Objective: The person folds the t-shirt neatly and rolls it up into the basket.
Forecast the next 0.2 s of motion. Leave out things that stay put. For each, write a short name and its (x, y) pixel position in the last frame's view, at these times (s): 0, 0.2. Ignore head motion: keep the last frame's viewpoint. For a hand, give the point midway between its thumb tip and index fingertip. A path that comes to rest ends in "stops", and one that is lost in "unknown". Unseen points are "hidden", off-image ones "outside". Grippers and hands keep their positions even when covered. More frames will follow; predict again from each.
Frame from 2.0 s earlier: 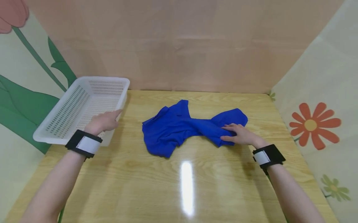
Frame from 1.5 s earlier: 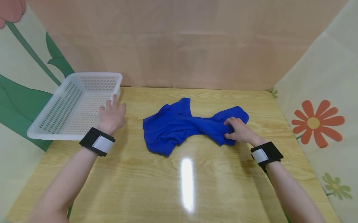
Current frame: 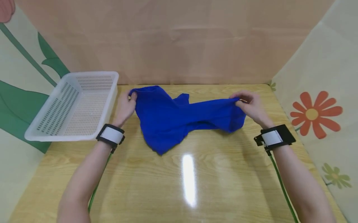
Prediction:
blue t-shirt: (186, 116) (182, 106)
left hand: (145, 93) (134, 78)
right hand: (241, 99) (246, 84)

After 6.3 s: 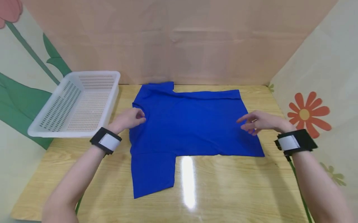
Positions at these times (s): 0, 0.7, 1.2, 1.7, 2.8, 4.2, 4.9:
blue t-shirt: (191, 126) (191, 134) (191, 135) (190, 135) (191, 132) (189, 134) (190, 136)
left hand: (154, 119) (159, 133) (158, 123) (156, 126) (150, 153) (144, 182) (147, 169)
right hand: (248, 125) (247, 138) (246, 112) unknown

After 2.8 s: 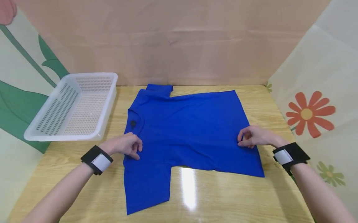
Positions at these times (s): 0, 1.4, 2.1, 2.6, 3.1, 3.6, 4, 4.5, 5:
left hand: (148, 155) (142, 184) (146, 172) (142, 166) (138, 176) (141, 170) (140, 170) (138, 154) (137, 138)
right hand: (248, 143) (269, 173) (267, 174) (266, 172) (267, 172) (269, 173) (265, 168) (264, 150) (259, 137)

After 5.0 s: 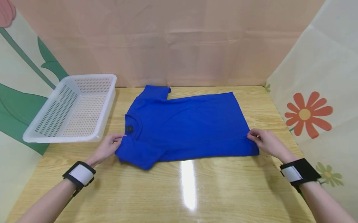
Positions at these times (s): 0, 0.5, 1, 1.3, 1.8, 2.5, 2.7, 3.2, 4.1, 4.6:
left hand: (135, 139) (134, 134) (136, 125) (132, 123) (135, 133) (143, 126) (138, 137) (133, 144) (127, 154) (131, 147)
right hand: (257, 138) (255, 129) (253, 127) (255, 127) (250, 134) (252, 134) (256, 136) (258, 140) (258, 139) (252, 133)

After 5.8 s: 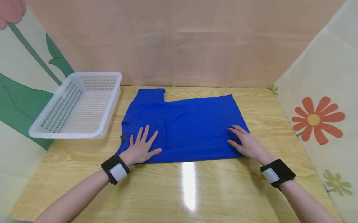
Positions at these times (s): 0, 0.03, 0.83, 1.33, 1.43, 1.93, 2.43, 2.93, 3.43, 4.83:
blue t-shirt: (184, 130) (184, 130) (189, 139) stops
left hand: (167, 140) (167, 139) (168, 146) (163, 118) (160, 109) (152, 96) (157, 98) (159, 95) (157, 93) (142, 91)
right hand: (237, 136) (237, 136) (242, 155) (243, 123) (244, 118) (246, 106) (249, 108) (249, 108) (251, 107) (261, 114)

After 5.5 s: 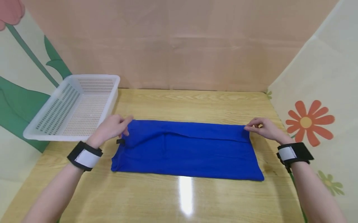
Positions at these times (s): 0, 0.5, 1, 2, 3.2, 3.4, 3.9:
blue t-shirt: (186, 149) (186, 149) (186, 149) (186, 149) (188, 139) (188, 138) (187, 141)
left hand: (140, 126) (156, 123) (167, 138) (163, 129) (168, 122) (170, 121) (172, 117)
right hand: (254, 129) (237, 124) (240, 126) (233, 127) (228, 127) (230, 130) (222, 131)

